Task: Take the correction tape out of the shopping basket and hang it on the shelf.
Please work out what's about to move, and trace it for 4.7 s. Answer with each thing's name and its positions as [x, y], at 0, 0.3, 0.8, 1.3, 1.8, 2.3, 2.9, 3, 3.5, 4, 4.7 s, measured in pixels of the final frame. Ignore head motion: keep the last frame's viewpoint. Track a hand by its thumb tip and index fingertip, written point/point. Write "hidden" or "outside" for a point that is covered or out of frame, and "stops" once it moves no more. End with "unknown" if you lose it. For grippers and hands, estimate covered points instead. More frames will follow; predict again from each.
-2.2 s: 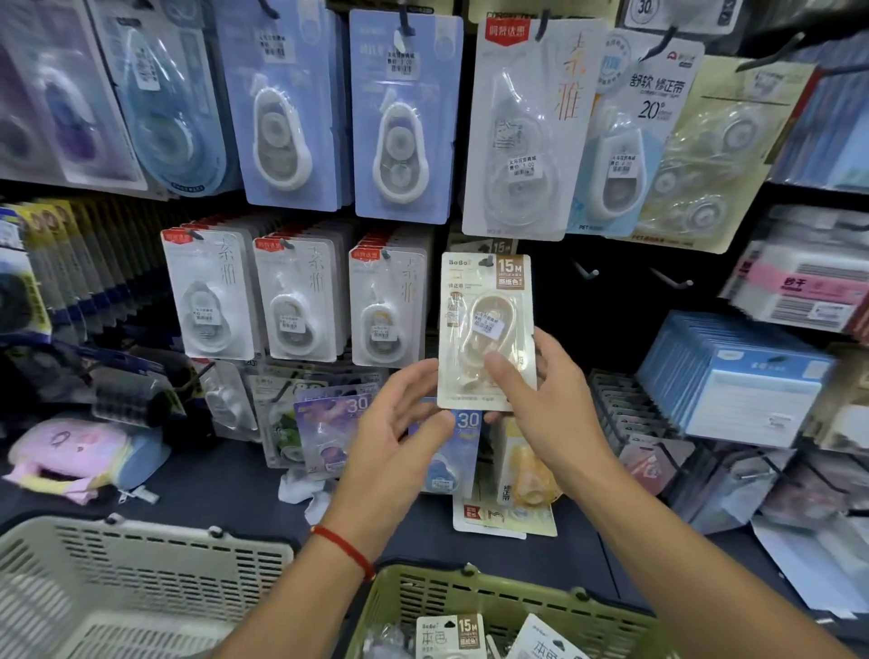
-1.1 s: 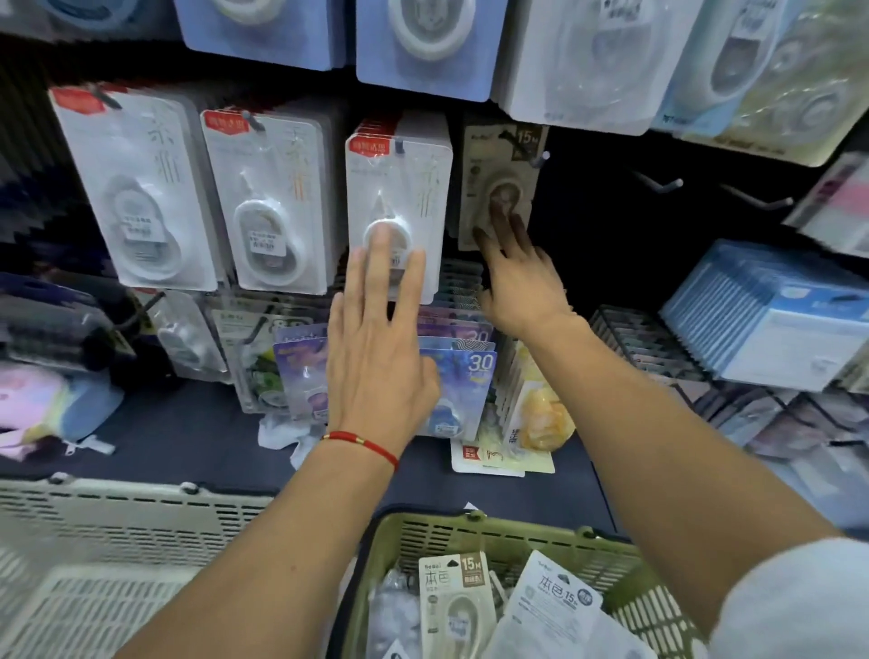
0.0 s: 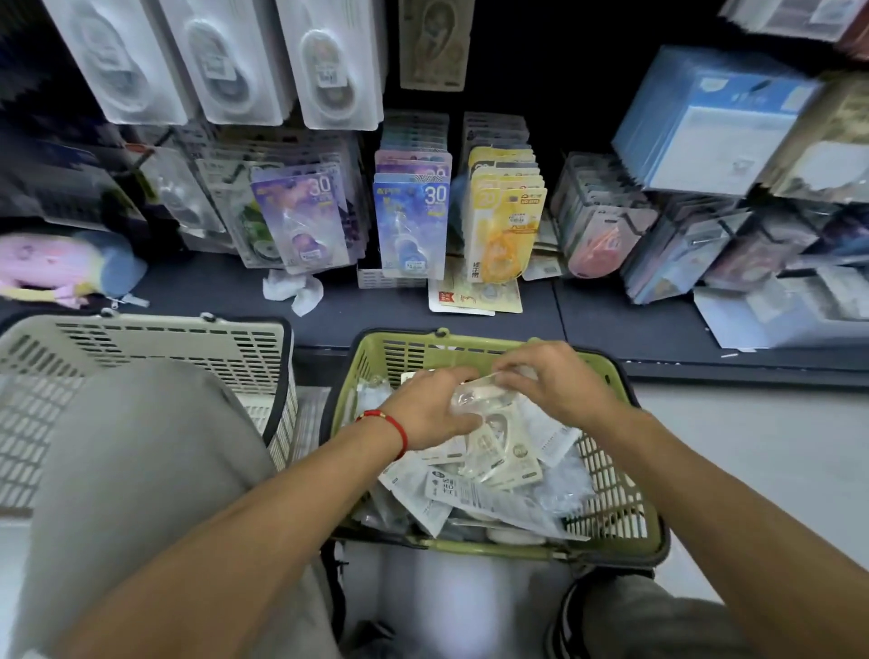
beige correction tape pack: [472, 401] [436, 374] [429, 402] [440, 402] [374, 372] [355, 361] [348, 126] [337, 57] outside outside [329, 73]
beige correction tape pack: [547, 432] [547, 432] [544, 425] [506, 367] [424, 390] [409, 375] [394, 132] [382, 61] outside outside [461, 47]
beige correction tape pack: [508, 446] [508, 446] [508, 446] [508, 446] [500, 437] [528, 406] [460, 189] [455, 126] [459, 18] [442, 34] hidden
left hand: [482, 415]/[478, 378] [433, 410]/[427, 385] [433, 417]/[434, 392] [431, 382]/[460, 398] [423, 405]/[410, 382] [404, 397]/[397, 367] [429, 199]/[417, 161] [422, 143]/[403, 108] [332, 64]/[277, 5] [321, 44]/[269, 1] [343, 86]/[329, 49]
right hand: [497, 375]/[495, 375] [546, 373]/[542, 368] [558, 443]/[569, 420] [525, 391]/[524, 369] [528, 423]/[531, 411] [520, 396]/[534, 384] [469, 183]/[478, 170] [466, 126]/[481, 124] [471, 10]/[481, 6] [459, 33]/[502, 18] [465, 36]/[474, 23]

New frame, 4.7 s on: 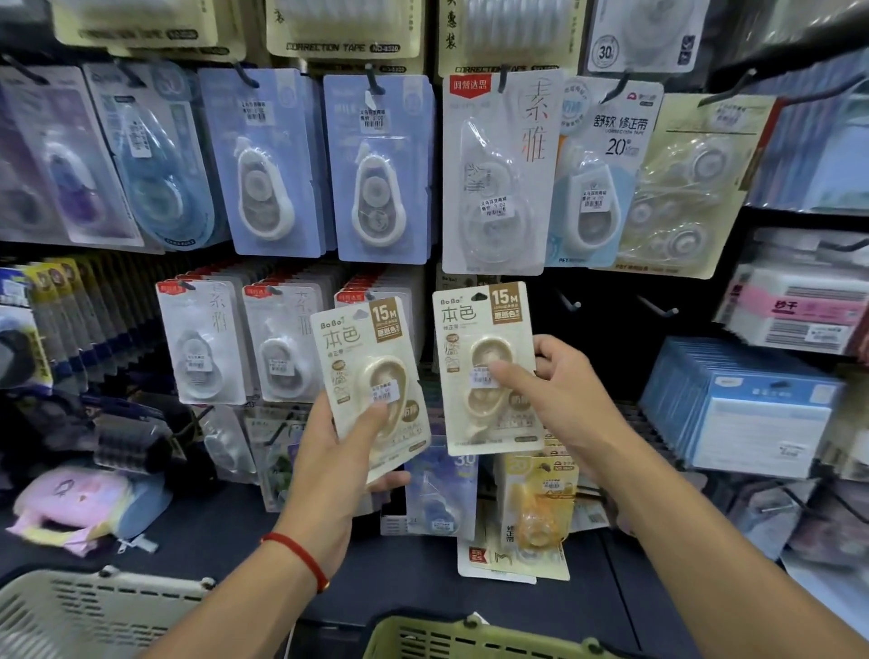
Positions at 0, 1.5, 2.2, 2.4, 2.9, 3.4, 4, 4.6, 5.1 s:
beige correction tape pack: [371, 385] [472, 343] [459, 318] [464, 332] stops
beige correction tape pack: [486, 367] [480, 287] hidden hidden hidden hidden hidden hidden hidden
left hand: [380, 400]/[373, 373] [409, 438]/[406, 377] [393, 447]/[392, 373] [386, 455]/[394, 389] outside outside/[428, 630] outside outside outside
right hand: [490, 360]/[497, 346] [494, 394]/[520, 358] [474, 386]/[453, 332] [484, 406]/[476, 372] outside outside outside outside outside

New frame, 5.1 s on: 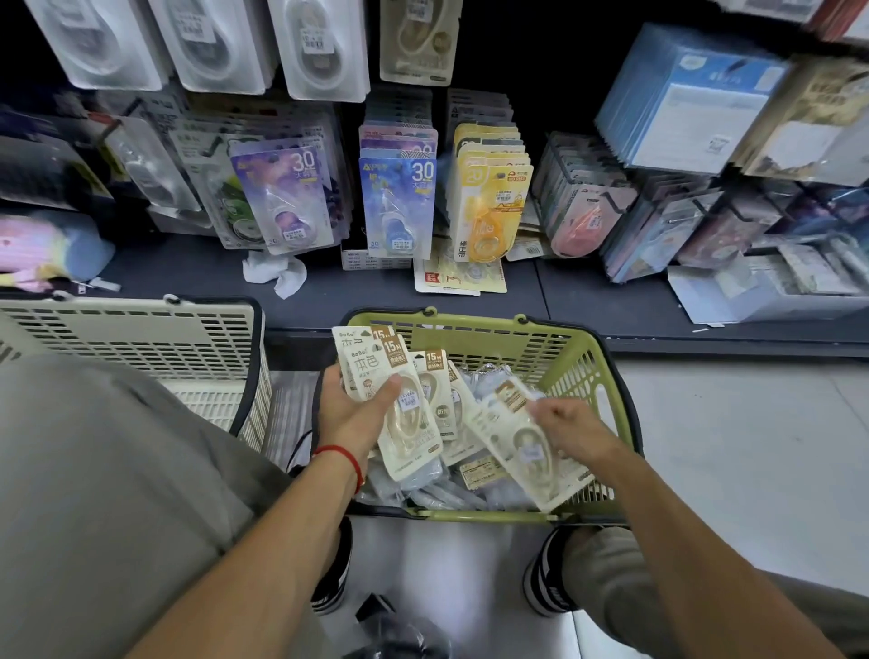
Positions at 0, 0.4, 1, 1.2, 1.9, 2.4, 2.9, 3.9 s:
beige correction tape pack: [356, 353] [388, 350] [331, 99] [298, 33] [239, 14] [304, 70] [307, 69] [436, 67]
beige correction tape pack: [394, 405] [414, 387] [369, 84] [348, 25] outside outside outside hidden
beige correction tape pack: [530, 444] [475, 386] [455, 69] [436, 3] outside outside hidden hidden
left hand: [400, 378]/[367, 366] [434, 371]/[408, 354] [412, 119]/[367, 74] [381, 49]/[338, 14] [345, 15]/outside [363, 24]/outside [334, 50]/outside [386, 99]/[374, 11]
right hand: [527, 405]/[520, 428] [488, 364]/[475, 365] [472, 64]/[465, 77] [458, 2]/[462, 15] outside [414, 17]/[438, 15] outside/[470, 4] [453, 14]/outside

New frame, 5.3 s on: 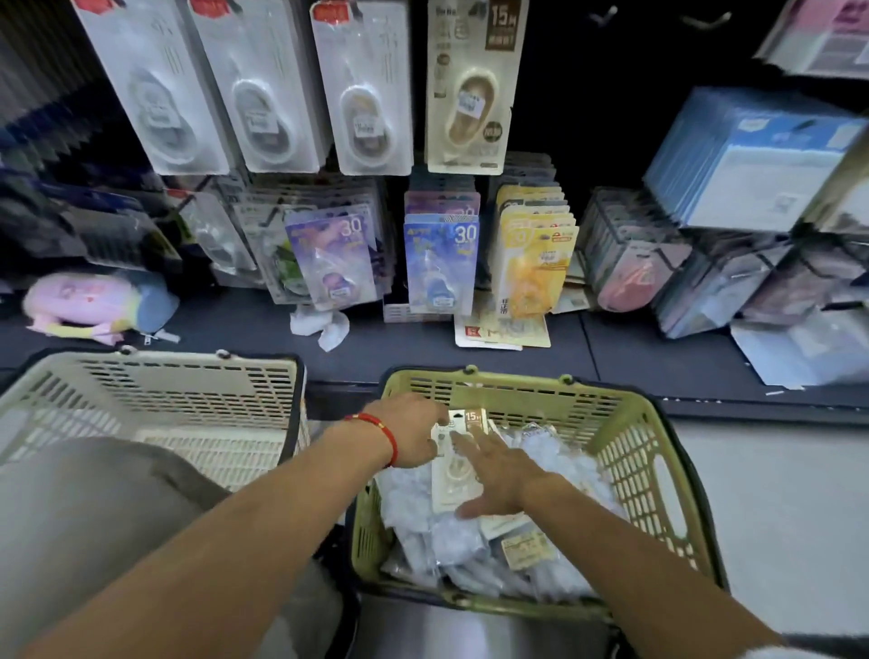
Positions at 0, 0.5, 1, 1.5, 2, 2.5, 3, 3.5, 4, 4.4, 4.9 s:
beige correction tape pack: [459, 459] [434, 441] [413, 437] [402, 167] [338, 124] [355, 99] [477, 97] stops
beige correction tape pack: [500, 516] [493, 481] [513, 433] [484, 189] [489, 85] [486, 99] hidden hidden hidden hidden hidden
left hand: [430, 441]/[444, 417] [433, 455]/[433, 433] [404, 427]/[402, 421] [453, 217]/[428, 184] [347, 141]/[329, 119] [363, 125]/[326, 99] [437, 178]/[410, 88] [406, 191]/[391, 115] [411, 250]/[412, 190] [434, 426]/[431, 377] [408, 445]/[370, 401]
right hand: [460, 512]/[454, 429] [460, 461]/[484, 407] [514, 445]/[529, 428] [496, 194]/[513, 184] [510, 83]/[523, 81] [490, 112]/[525, 93] [485, 96]/[509, 83] [481, 164]/[479, 97] [523, 220]/[508, 186] [659, 447]/[672, 408] [658, 480]/[681, 491]

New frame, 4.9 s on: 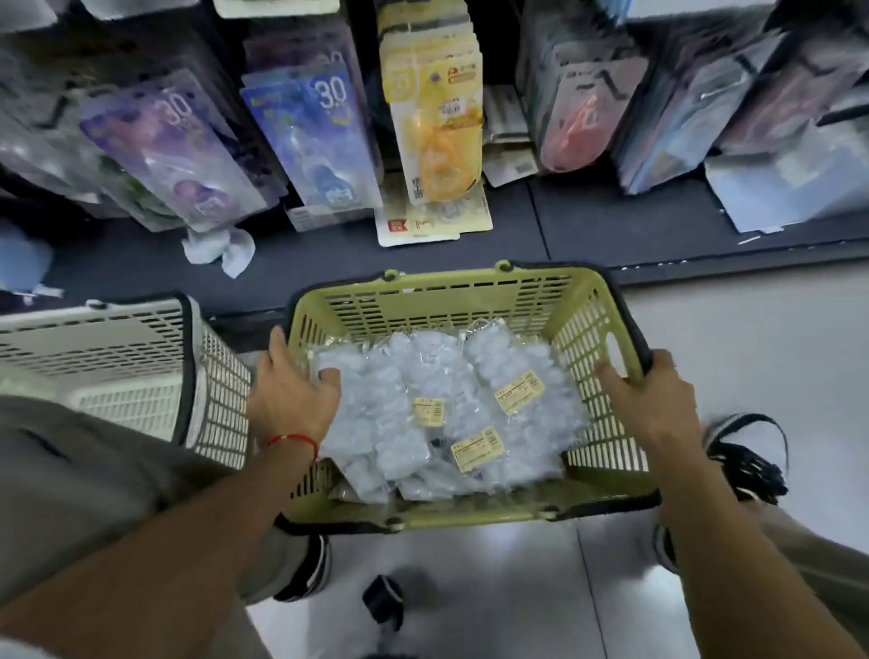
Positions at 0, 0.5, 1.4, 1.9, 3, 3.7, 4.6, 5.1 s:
green shopping basket: [462, 397] [545, 386] [510, 260] stops
clear correction tape multipack: [432, 380] [432, 380] [464, 354] [438, 363] [454, 317] outside outside outside
clear correction tape multipack: [505, 370] [505, 370] [584, 348] [532, 352] [510, 337] outside outside outside
clear correction tape multipack: [470, 428] [470, 428] [470, 428] [470, 428] [604, 310] outside outside hidden
left hand: [327, 372]/[275, 331] [415, 372]/[364, 325] [484, 380]/[470, 351] [460, 362]/[443, 347] [517, 341]/[488, 315] outside outside outside
right hand: [604, 363]/[630, 370] [655, 343]/[691, 303] [541, 353]/[540, 357] [543, 364]/[548, 350] [625, 309]/[605, 310] outside outside outside

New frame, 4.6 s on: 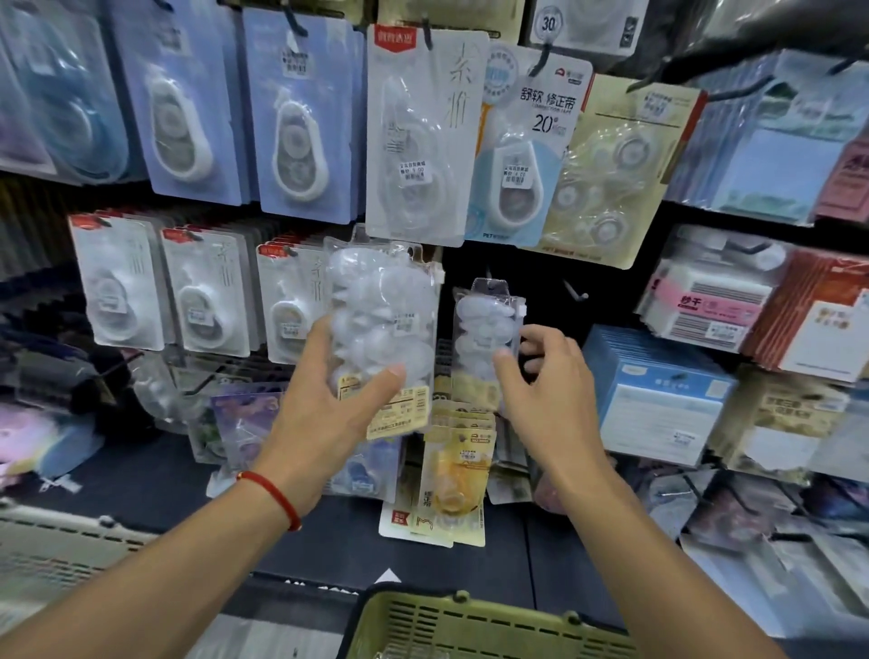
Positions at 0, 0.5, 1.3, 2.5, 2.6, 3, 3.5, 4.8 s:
clear correction tape multipack: [356, 326] [367, 328] [399, 338] [477, 367] [484, 365] [480, 352] [479, 298] [477, 354]
clear correction tape multipack: [391, 340] [397, 348] [454, 377] hidden hidden hidden hidden hidden
clear correction tape multipack: hidden [484, 362] [483, 291] hidden hidden hidden hidden hidden
left hand: [406, 369]/[364, 307] [416, 365]/[379, 319] [434, 370]/[416, 344] [439, 427]/[440, 363] [442, 430]/[444, 364] [419, 409]/[427, 355] [379, 403]/[407, 324] outside
right hand: [501, 346]/[514, 331] [497, 341]/[509, 336] [461, 351]/[469, 381] [501, 338]/[498, 346] [508, 333]/[505, 343] [507, 350]/[523, 335] [472, 367]/[466, 308] outside

